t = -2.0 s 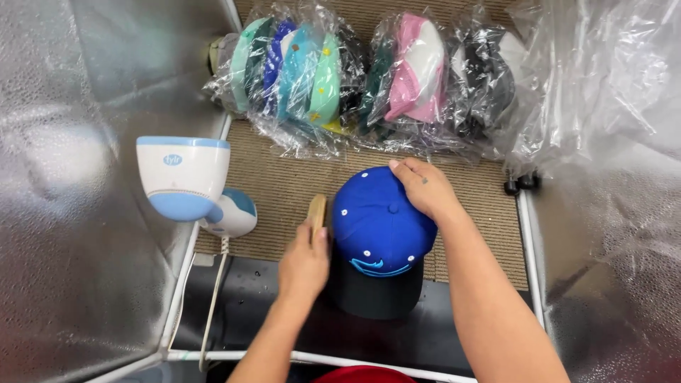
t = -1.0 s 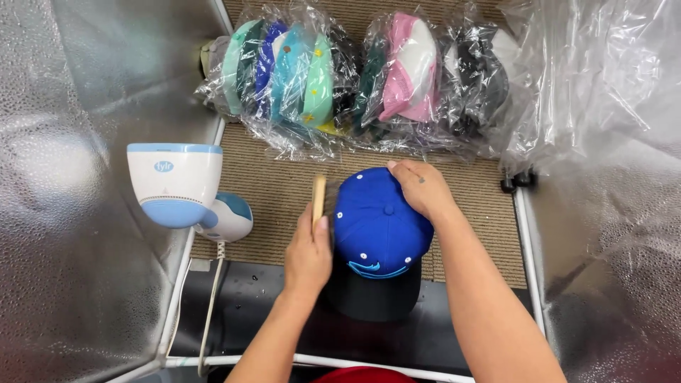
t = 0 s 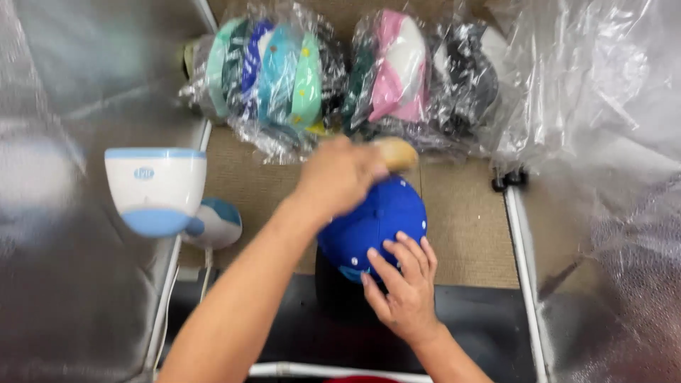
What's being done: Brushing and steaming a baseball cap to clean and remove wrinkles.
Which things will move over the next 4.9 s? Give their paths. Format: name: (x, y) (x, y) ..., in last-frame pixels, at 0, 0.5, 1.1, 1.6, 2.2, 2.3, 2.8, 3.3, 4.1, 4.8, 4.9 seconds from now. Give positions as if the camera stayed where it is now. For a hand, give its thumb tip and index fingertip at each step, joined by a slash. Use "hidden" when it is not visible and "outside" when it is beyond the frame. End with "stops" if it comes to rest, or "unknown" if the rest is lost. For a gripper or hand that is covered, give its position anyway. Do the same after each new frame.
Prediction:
wooden bristle brush: (381, 159) (369, 156) (393, 178) (368, 219) (299, 240) (329, 271) (364, 305) (304, 260) (299, 225) (347, 226) (305, 198)
blue baseball cap with black brim: (370, 237) (366, 243) stops
left hand: (376, 168)/(376, 156) (369, 160)/(365, 149) (390, 191)/(388, 180) (368, 247)/(343, 203) (320, 270)/(288, 247) (337, 294)/(306, 267) (347, 306)/(352, 288) (296, 257)/(302, 243) (311, 246)/(285, 232) (348, 256)/(327, 214) (312, 219)/(287, 193)
right hand: (365, 276)/(370, 251) (362, 280)/(366, 257) (360, 279)/(364, 256) (423, 239)/(426, 224) (355, 175)/(355, 174) (357, 174)/(359, 177) (359, 178)/(358, 173) (359, 177)/(357, 173) (360, 174)/(357, 173) (398, 207)/(403, 199) (379, 246)/(400, 221)

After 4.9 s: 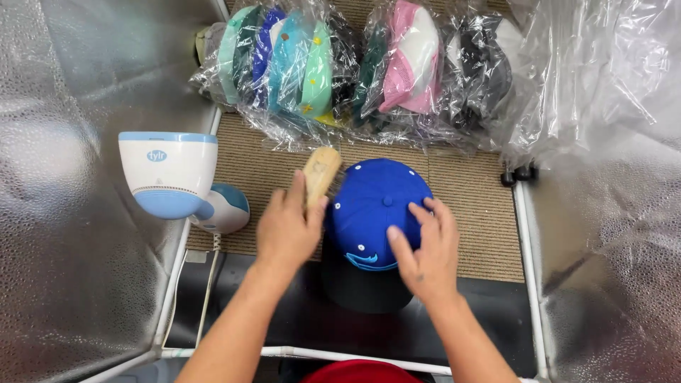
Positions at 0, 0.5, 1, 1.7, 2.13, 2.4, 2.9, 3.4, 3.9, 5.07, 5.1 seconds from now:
wooden bristle brush: (318, 181) (380, 151) (415, 180) (316, 197) (368, 276) (384, 211) (396, 175) (383, 182) (408, 194) (421, 203) (445, 199)
left hand: (324, 201)/(300, 175) (371, 173)/(369, 150) (402, 191)/(408, 174) (310, 206)/(306, 208) (372, 291)/(371, 251) (360, 227)/(340, 195) (380, 223)/(363, 205) (351, 194)/(348, 188) (354, 184)/(349, 172) (372, 165)/(371, 151) (371, 165)/(371, 151)
right hand: (389, 231)/(412, 206) (389, 246)/(414, 213) (388, 249)/(411, 215) (386, 249)/(411, 215) (384, 303)/(387, 262) (385, 240)/(386, 205) (403, 187)/(398, 174) (388, 194)/(390, 176) (409, 215)/(417, 188) (422, 229)/(433, 206) (439, 217)/(453, 196)

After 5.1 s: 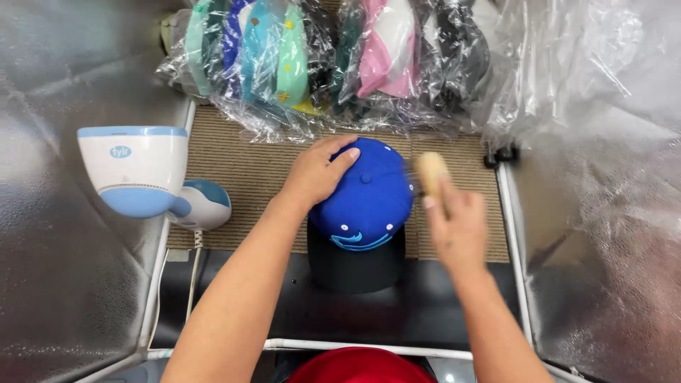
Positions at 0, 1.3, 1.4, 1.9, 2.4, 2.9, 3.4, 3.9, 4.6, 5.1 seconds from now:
wooden bristle brush: (432, 185) (364, 273) (404, 241) (433, 230) (377, 293) (385, 280) (314, 275) (411, 261) (402, 250) (459, 180)
left hand: (356, 152)/(355, 138) (354, 140)/(355, 132) (353, 140)/(353, 132) (354, 143)/(355, 136) (353, 146)/(352, 136) (354, 146)/(352, 134) (357, 140)/(357, 133) (356, 139)/(357, 132) (358, 142)/(359, 134) (342, 133)/(336, 124)
right hand: (426, 203)/(441, 182) (378, 273)/(365, 266) (416, 244)/(409, 231) (441, 236)/(447, 220) (390, 316)/(389, 280) (389, 303)/(397, 264) (308, 294)/(311, 274) (420, 281)/(421, 249) (418, 253)/(412, 243) (433, 203)/(475, 172)

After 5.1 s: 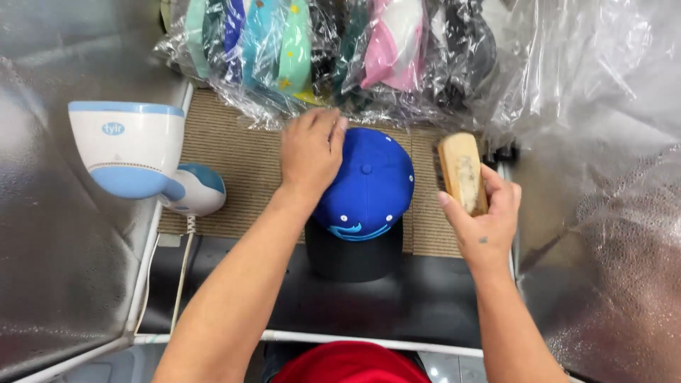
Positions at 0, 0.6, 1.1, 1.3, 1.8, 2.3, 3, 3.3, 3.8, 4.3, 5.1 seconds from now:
wooden bristle brush: (462, 174) (370, 204) (390, 240) (279, 201) (299, 222) (336, 246) (320, 225) (293, 190) (358, 181) (296, 176) (310, 127)
left hand: (345, 120)/(339, 111) (389, 229)/(364, 190) (395, 256)/(392, 217) (303, 210)/(258, 185) (307, 225)/(308, 218) (345, 260)/(351, 250) (325, 238)/(306, 199) (299, 194)/(280, 184) (366, 207)/(360, 174) (304, 187)/(287, 175) (312, 140)/(300, 127)
right hand: (434, 197)/(479, 167) (393, 127)/(384, 119) (362, 133)/(359, 133) (362, 130)/(358, 130) (364, 132)/(360, 131) (361, 134)/(357, 133) (362, 133)/(357, 132) (365, 131)/(359, 130) (377, 199)/(398, 155) (371, 203)/(403, 159) (370, 206)/(404, 160)

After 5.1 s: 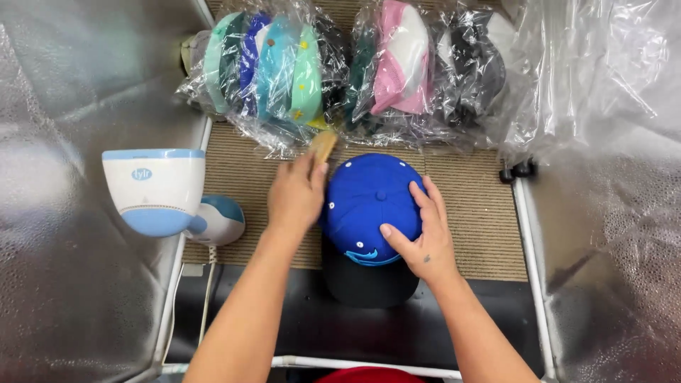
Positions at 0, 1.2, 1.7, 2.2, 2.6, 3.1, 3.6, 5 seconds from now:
wooden bristle brush: (320, 154) (332, 173) (346, 166) (334, 166) (307, 188) (301, 221) (386, 196) (433, 219)
left hand: (323, 166)/(311, 155) (335, 170)/(333, 169) (346, 167)/(342, 171) (332, 168)/(331, 161) (310, 207)/(300, 190) (303, 231)/(293, 224) (369, 245)/(340, 203) (361, 156)/(363, 155)
right hand: (382, 228)/(413, 182) (388, 241)/(435, 203) (386, 240)/(431, 200) (385, 242)/(429, 202) (383, 242)/(426, 201) (381, 231)/(433, 191) (396, 220)/(395, 186) (434, 217)/(437, 214)

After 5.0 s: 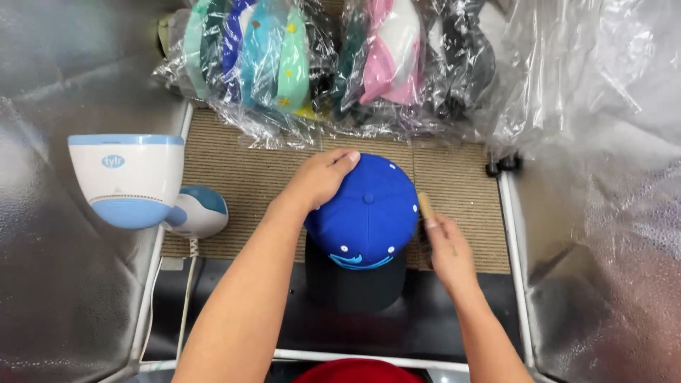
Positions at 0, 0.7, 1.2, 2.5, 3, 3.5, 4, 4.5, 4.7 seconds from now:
wooden bristle brush: (426, 221) (427, 206) (398, 234) (404, 302) (481, 272) (487, 260) stops
blue baseball cap with black brim: (360, 226) (360, 222) (361, 224) (361, 223) (356, 226) (364, 226) (366, 215) (367, 213) (373, 213)
left hand: (355, 157)/(357, 155) (357, 153)/(356, 151) (356, 161)/(356, 157) (356, 161)/(355, 156) (350, 163)/(350, 156) (333, 158)/(334, 167) (304, 219)/(303, 215) (299, 221)/(311, 225) (310, 209)/(314, 214)
right hand: (427, 219)/(429, 216) (426, 207)/(434, 196) (396, 262)/(410, 231) (410, 325)/(422, 287) (480, 289)/(498, 268) (514, 269)/(522, 271) (418, 191)/(411, 176) (429, 185)/(411, 179) (426, 197)/(437, 189)

